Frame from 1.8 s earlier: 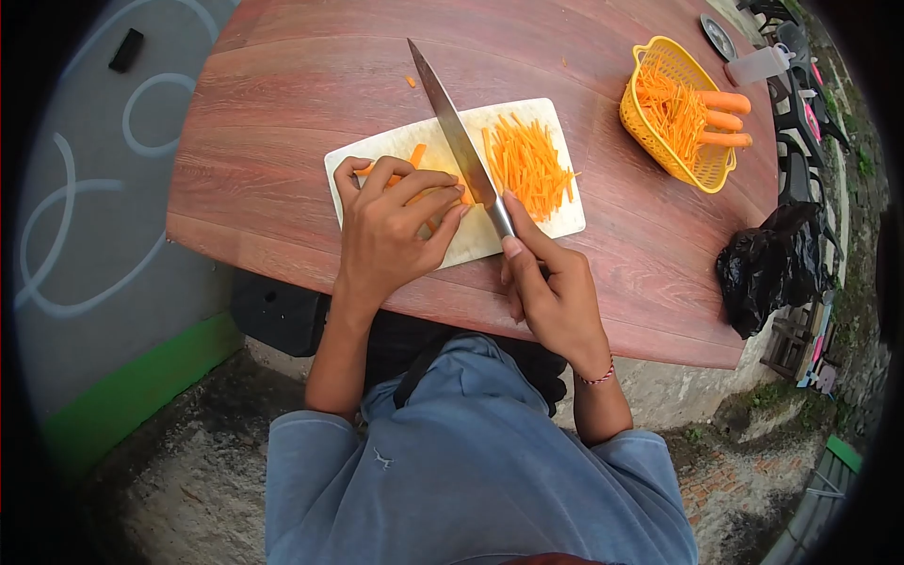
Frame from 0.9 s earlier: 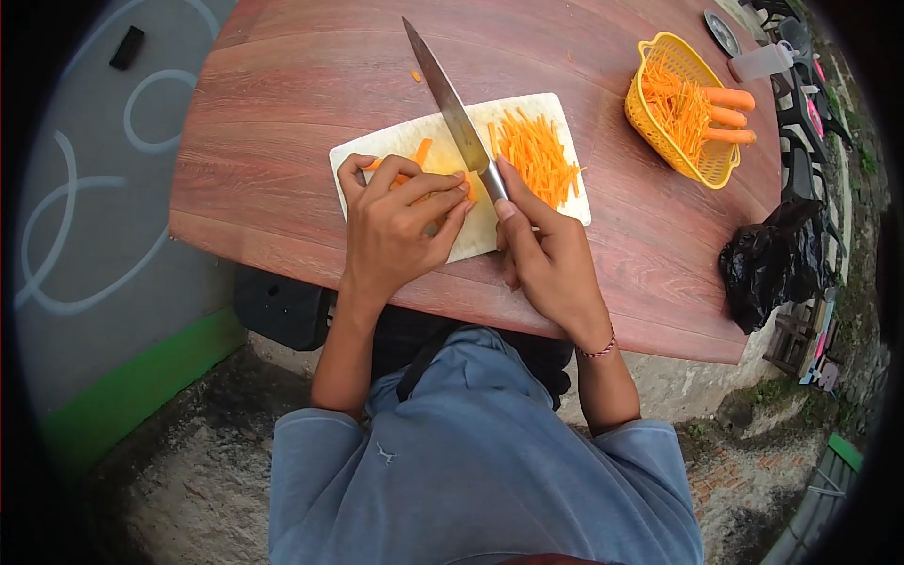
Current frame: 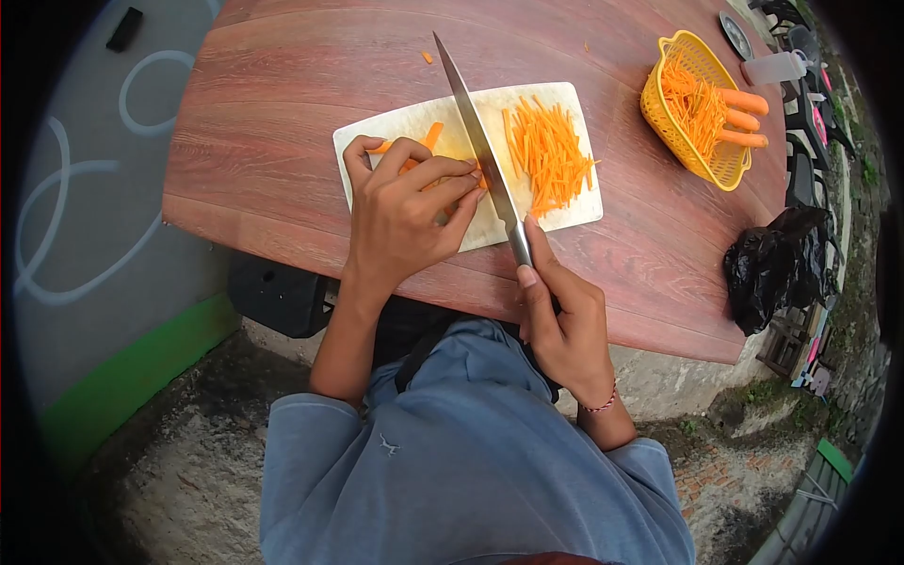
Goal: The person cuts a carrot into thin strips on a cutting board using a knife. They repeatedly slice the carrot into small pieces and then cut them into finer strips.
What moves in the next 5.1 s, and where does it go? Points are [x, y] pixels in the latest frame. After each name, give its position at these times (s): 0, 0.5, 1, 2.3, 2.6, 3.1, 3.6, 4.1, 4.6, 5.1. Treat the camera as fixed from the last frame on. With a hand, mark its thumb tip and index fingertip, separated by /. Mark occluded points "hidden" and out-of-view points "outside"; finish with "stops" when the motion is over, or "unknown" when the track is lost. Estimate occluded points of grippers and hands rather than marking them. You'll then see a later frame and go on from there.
large steel kitchen knife: [490, 165] [480, 154] [495, 147] [485, 155] [479, 159] [498, 135] [485, 161] [477, 160] [490, 146] [484, 161]
right hand: [521, 277]/[523, 223] [503, 261]/[513, 199] [522, 253]/[526, 202] [503, 264]/[509, 209] [498, 274]/[510, 213] [514, 232]/[519, 183] [507, 270]/[511, 217] [494, 266]/[504, 206] [505, 245]/[514, 189] [503, 267]/[512, 211]

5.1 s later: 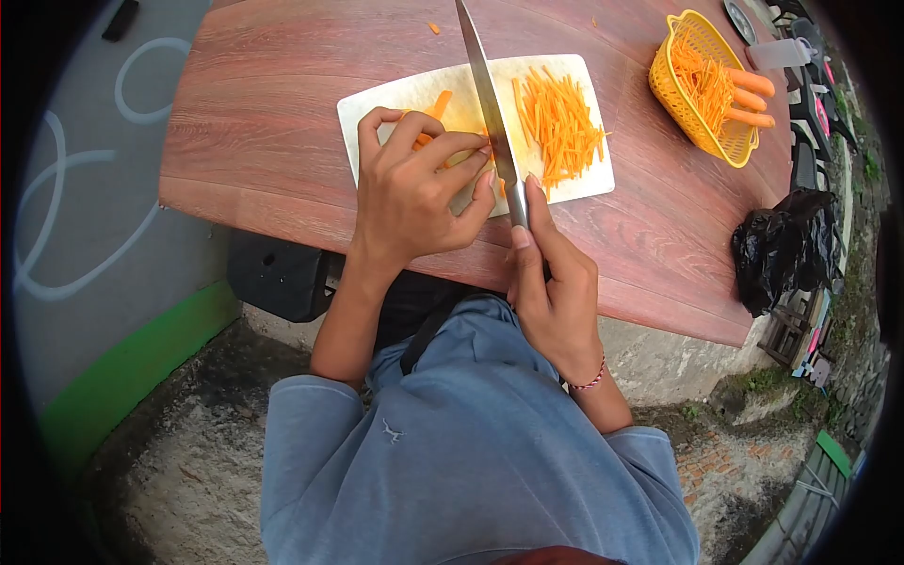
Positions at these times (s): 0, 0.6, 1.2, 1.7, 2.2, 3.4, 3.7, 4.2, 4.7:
large steel kitchen knife: [496, 127] [492, 128] [488, 123] [525, 91] [502, 144] [543, 137] [546, 137] [541, 139] [499, 148]
left hand: [476, 172]/[482, 159] [483, 174]/[478, 161] [477, 173]/[477, 167] [481, 176]/[488, 160] [459, 149]/[478, 123] [574, 222]/[577, 162] [580, 195]/[578, 136] [434, 177]/[433, 155] [456, 179]/[453, 163]
right hand: [516, 235]/[525, 178] [508, 242]/[520, 183] [494, 235]/[514, 171] [539, 193]/[549, 140] [526, 245]/[531, 193] [564, 244]/[584, 199] [566, 246]/[585, 200] [560, 250]/[577, 198] [529, 254]/[538, 210]

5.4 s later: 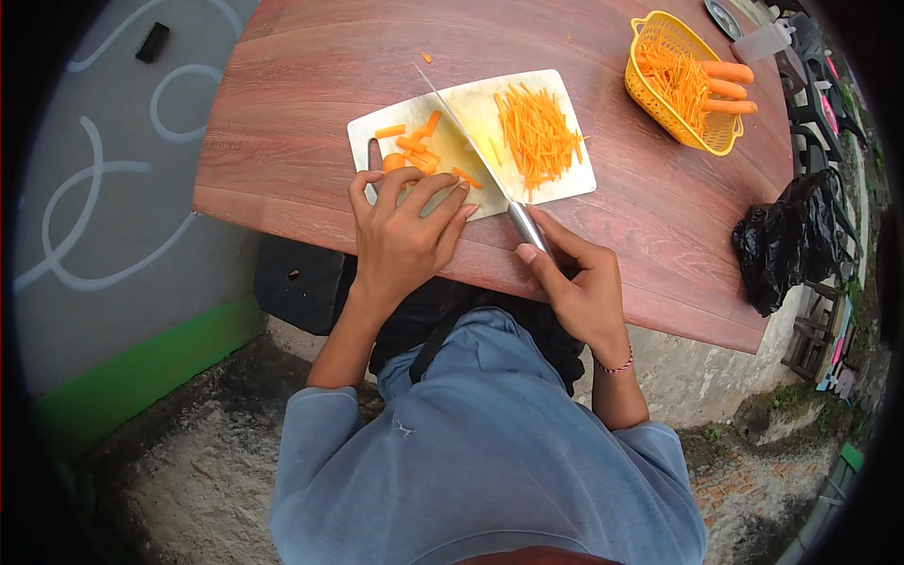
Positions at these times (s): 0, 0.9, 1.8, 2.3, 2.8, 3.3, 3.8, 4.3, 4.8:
large steel kitchen knife: [489, 169] [491, 163] [486, 165] [493, 139] [487, 158] [476, 147] [499, 131] [487, 160] [488, 163]
narrow orange carrot slice: [466, 178] [482, 167] [479, 163] [482, 167] stops
left hand: [464, 210]/[460, 193] [474, 197]/[474, 178] [474, 199]/[476, 181] [476, 200]/[478, 180] [474, 201]/[475, 180] [479, 203]/[478, 183] stops
right hand: [520, 251]/[525, 216] [516, 240]/[520, 208] [511, 243]/[517, 211] [515, 207]/[515, 178] [511, 240]/[514, 205] [498, 217]/[504, 186] [517, 208]/[519, 176] [506, 240]/[511, 202] [506, 243]/[511, 206]

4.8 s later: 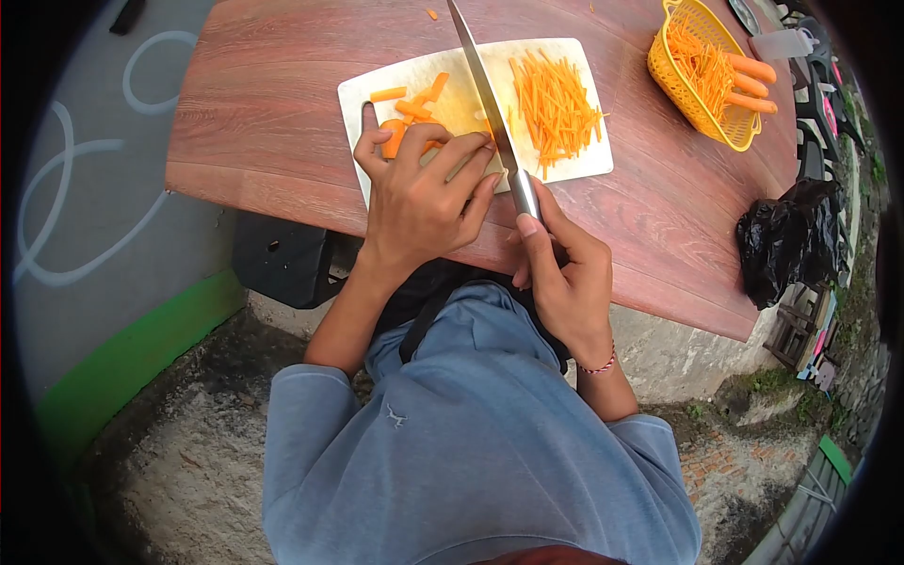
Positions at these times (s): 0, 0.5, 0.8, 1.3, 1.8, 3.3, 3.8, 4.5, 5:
large steel kitchen knife: [500, 131] [491, 108] [512, 113] [494, 124] [531, 124] [514, 138] [509, 131] [511, 127] [492, 121]
short orange carrot slice: [412, 109] [412, 109] [412, 109] [412, 109] hidden [417, 105] [486, 118] [475, 123] [482, 127]
left hand: [488, 178]/[484, 154] [489, 178]/[485, 157] [487, 176]/[487, 154] [481, 178]/[479, 170] [524, 190]/[520, 134] [415, 113]/[417, 93] [487, 122]/[481, 107] [468, 142]/[469, 124] [473, 144]/[475, 130]
right hand: [518, 224]/[522, 182] [506, 186]/[514, 152] [535, 189]/[532, 153] [520, 210]/[515, 170] [550, 228]/[572, 175] [536, 241]/[542, 198] [537, 239]/[539, 196] [539, 225]/[539, 177] [526, 222]/[525, 173]

